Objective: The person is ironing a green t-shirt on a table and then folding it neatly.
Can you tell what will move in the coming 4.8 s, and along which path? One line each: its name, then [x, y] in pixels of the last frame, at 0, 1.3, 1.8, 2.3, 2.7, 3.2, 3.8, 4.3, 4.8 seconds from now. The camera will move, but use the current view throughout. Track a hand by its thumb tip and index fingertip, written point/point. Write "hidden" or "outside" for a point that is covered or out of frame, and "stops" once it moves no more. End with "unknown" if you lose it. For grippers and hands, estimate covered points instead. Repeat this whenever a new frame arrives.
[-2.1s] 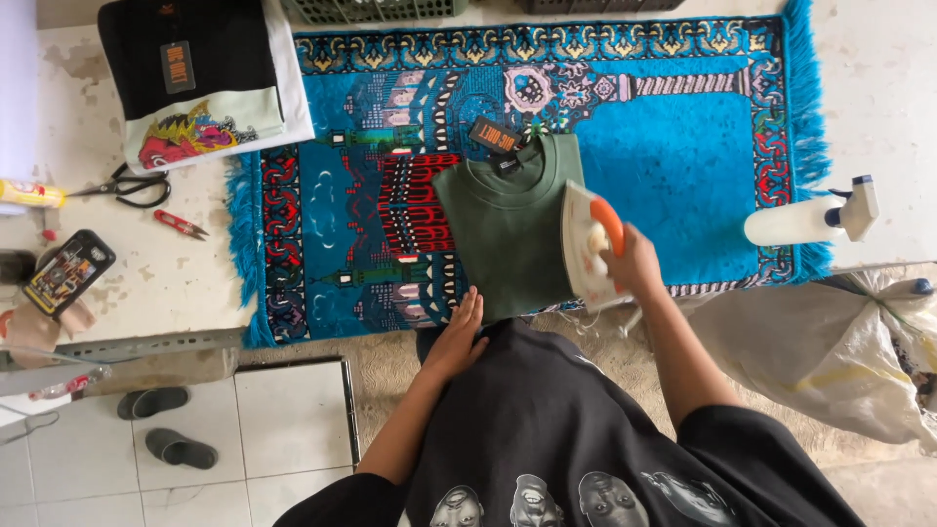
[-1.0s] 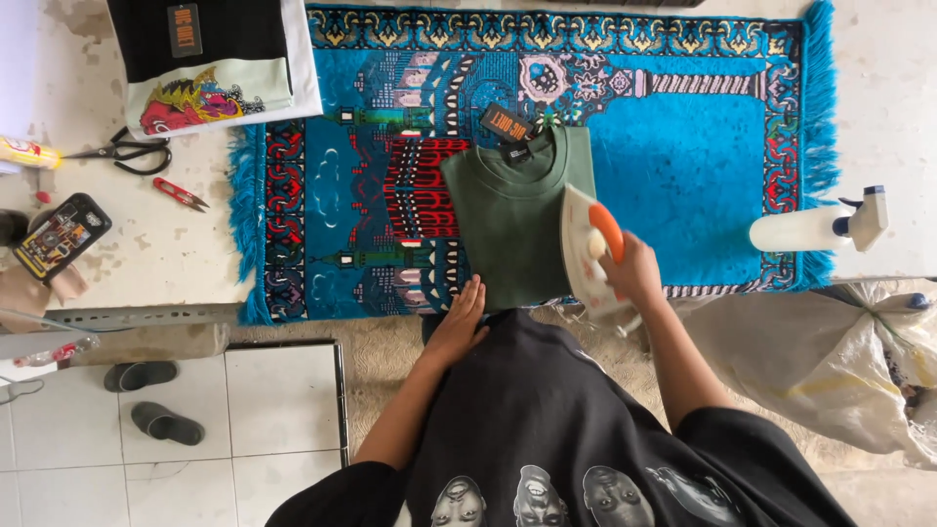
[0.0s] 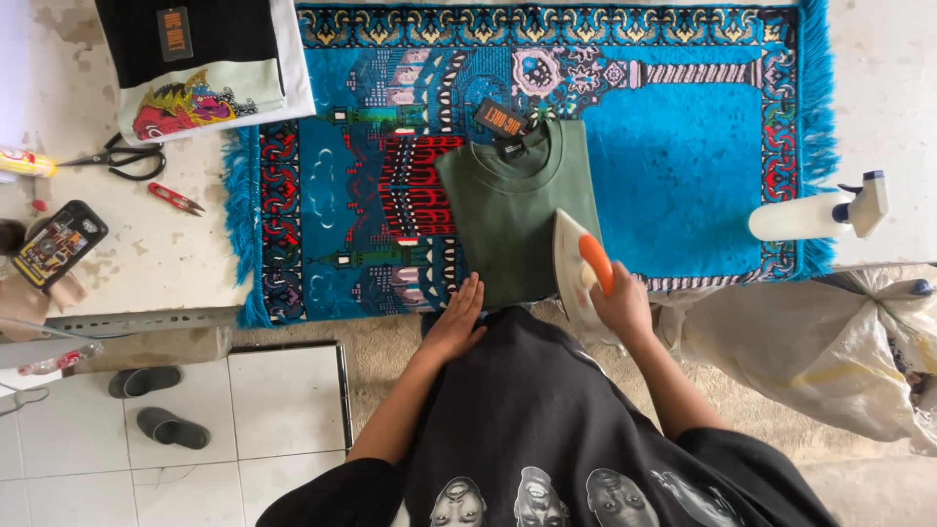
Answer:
white iron with orange handle: [586, 278] [587, 181] [594, 295] [577, 189] [583, 305] [575, 197] [594, 298] [593, 165] [608, 264]
right hand: [591, 289]/[602, 279] [596, 178]/[607, 164] [602, 315]/[613, 303] [581, 192]/[589, 180] [591, 330]/[603, 311] [582, 203]/[592, 187] [603, 318]/[613, 298] [602, 162]/[612, 145] [616, 273]/[620, 258]

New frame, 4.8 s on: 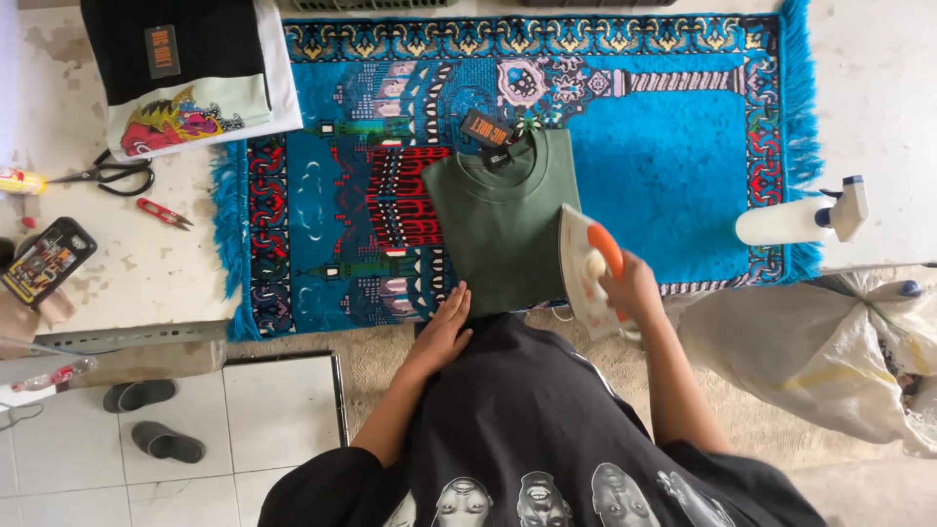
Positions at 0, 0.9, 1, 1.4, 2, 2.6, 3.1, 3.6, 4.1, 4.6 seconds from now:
white iron with orange handle: [594, 269] [553, 250] [555, 276] [541, 235] [551, 293] [532, 215] [532, 255] [549, 215] [534, 257] [578, 193]
right hand: [602, 279]/[606, 264] [557, 266]/[568, 248] [562, 297]/[573, 278] [545, 248]/[557, 234] [557, 318]/[571, 299] [537, 227]/[542, 214] [540, 275]/[552, 260] [554, 219]/[563, 202] [544, 277]/[557, 265] [589, 192]/[597, 177]

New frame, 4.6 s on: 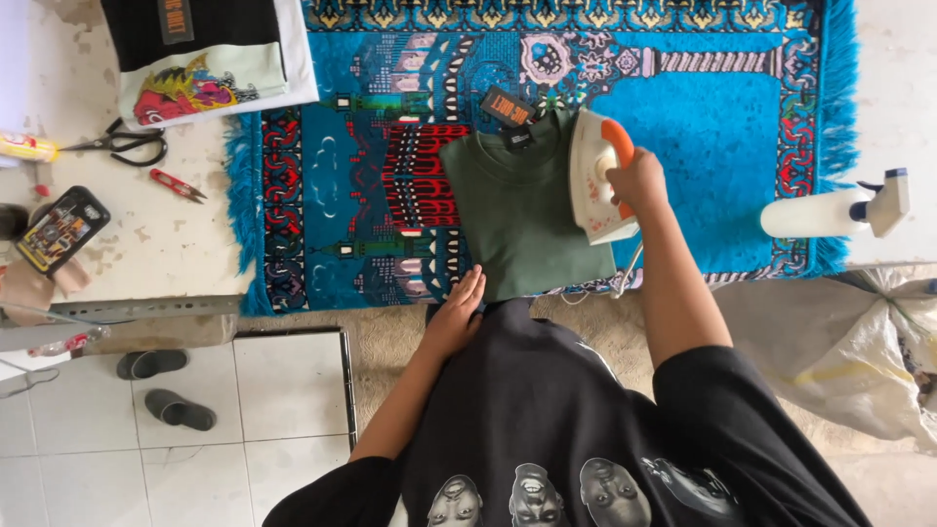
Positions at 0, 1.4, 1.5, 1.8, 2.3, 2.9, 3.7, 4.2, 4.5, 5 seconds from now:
white iron with orange handle: [602, 176] [735, 196] [737, 211] [719, 243] [721, 242] [721, 242] [721, 242] [721, 242] [723, 232] [544, 238]
folded green t-shirt: [527, 208] [527, 208] [527, 208] [528, 206] [529, 203] [526, 205] [546, 202] stops
left hand: [480, 317]/[486, 275] [474, 242]/[456, 235] [481, 235]/[459, 228] [493, 221]/[469, 222] [498, 197]/[481, 194] [483, 181]/[472, 167] [463, 265]/[460, 261] [487, 271]/[471, 259] [479, 267]/[472, 264] [476, 268]/[471, 266]
right hand: [614, 175]/[622, 160] [713, 225]/[723, 223] [707, 232]/[717, 231] [692, 253]/[703, 253] [596, 277]/[592, 281] [566, 268]/[571, 280] [642, 187]/[651, 184] [677, 265]/[740, 277] [705, 243]/[717, 247] [558, 233]/[557, 223]

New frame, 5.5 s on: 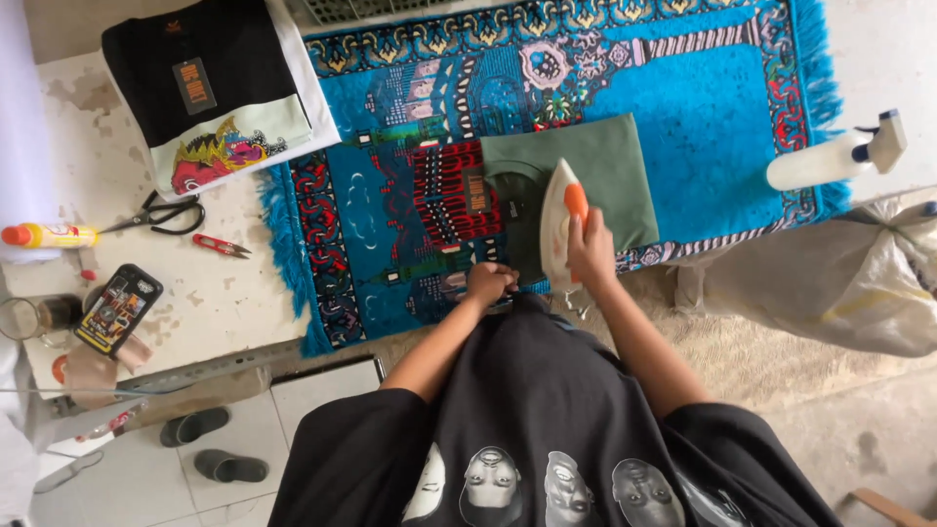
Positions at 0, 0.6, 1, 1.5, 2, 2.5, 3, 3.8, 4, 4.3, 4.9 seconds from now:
white iron with orange handle: [565, 225] [558, 259] [605, 216] [583, 250] [616, 242] [663, 232] [579, 229] [656, 217] [667, 191] [683, 214] [647, 214]
left hand: [516, 277]/[514, 273] [515, 259]/[507, 260] [512, 258]/[505, 257] [510, 259]/[507, 261] [510, 258]/[507, 263] [520, 268]/[509, 267] [520, 269]/[503, 265] [541, 256]/[531, 215] [541, 258]/[530, 217] [542, 260]/[525, 221] [532, 286]/[532, 245]
right hand: [575, 216]/[582, 225] [570, 262]/[574, 264] [627, 204]/[621, 216] [585, 241]/[596, 255] [627, 228]/[623, 245] [698, 213]/[684, 229] [577, 215]/[591, 228] [664, 195]/[671, 212] [677, 161]/[681, 182] [699, 188]/[698, 205] [647, 196]/[657, 215]

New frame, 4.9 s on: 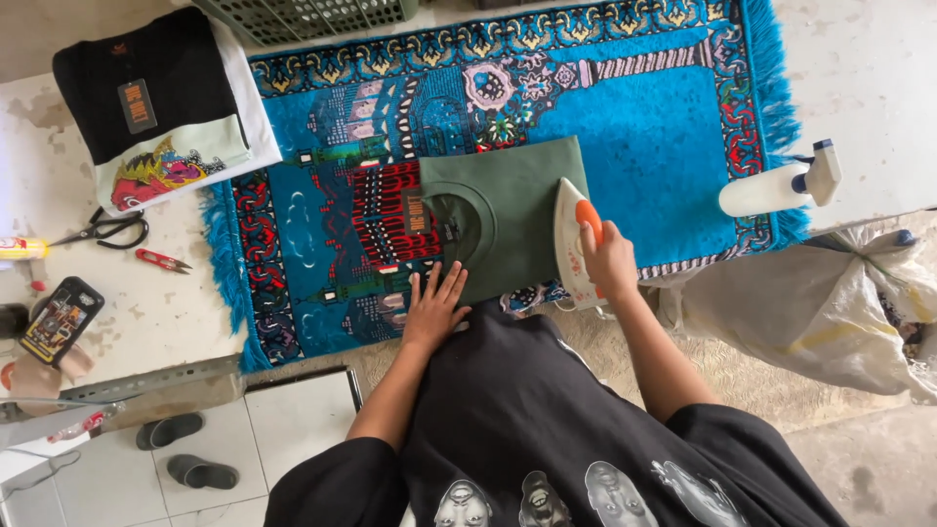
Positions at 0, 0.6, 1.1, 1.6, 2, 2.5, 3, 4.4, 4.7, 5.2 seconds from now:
white iron with orange handle: [581, 242] [506, 224] [500, 245] [504, 263] [497, 204] [502, 280] [533, 209] [573, 265] [593, 266] [501, 206]
left hand: [470, 310]/[468, 269] [456, 319]/[460, 280] [412, 312]/[381, 268] [377, 324]/[354, 286] [377, 324]/[355, 284] [376, 328]/[354, 285] [375, 331]/[355, 286] [376, 319]/[354, 285] stops
right hand: [578, 224]/[592, 243] [495, 202]/[521, 213] [492, 233]/[517, 244] [495, 251]/[518, 260] [486, 175]/[510, 190] [497, 289]/[519, 298] [538, 180]/[548, 201] [578, 258]/[590, 273] [607, 253]/[606, 266] [491, 186]/[516, 202]

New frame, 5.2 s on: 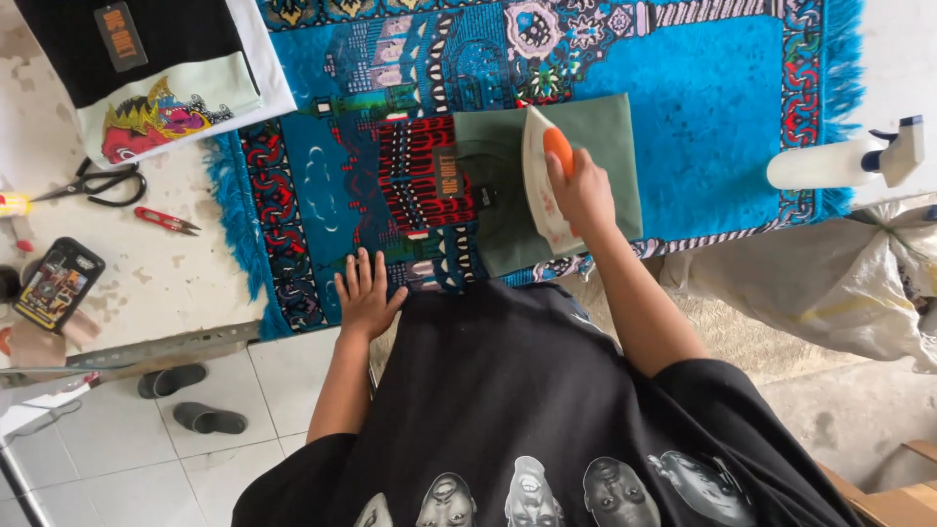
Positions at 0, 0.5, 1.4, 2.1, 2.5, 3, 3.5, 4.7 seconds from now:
white iron with orange handle: [550, 176] [631, 190] [577, 199] [553, 224] [545, 185] [605, 166] [637, 216] [686, 286]
right hand: [543, 153]/[566, 170] [636, 167]/[657, 186] [578, 185]/[586, 205] [547, 220]/[569, 232] [535, 165]/[558, 182] [616, 135]/[630, 155] [653, 202]/[651, 212] [697, 275]/[697, 293]

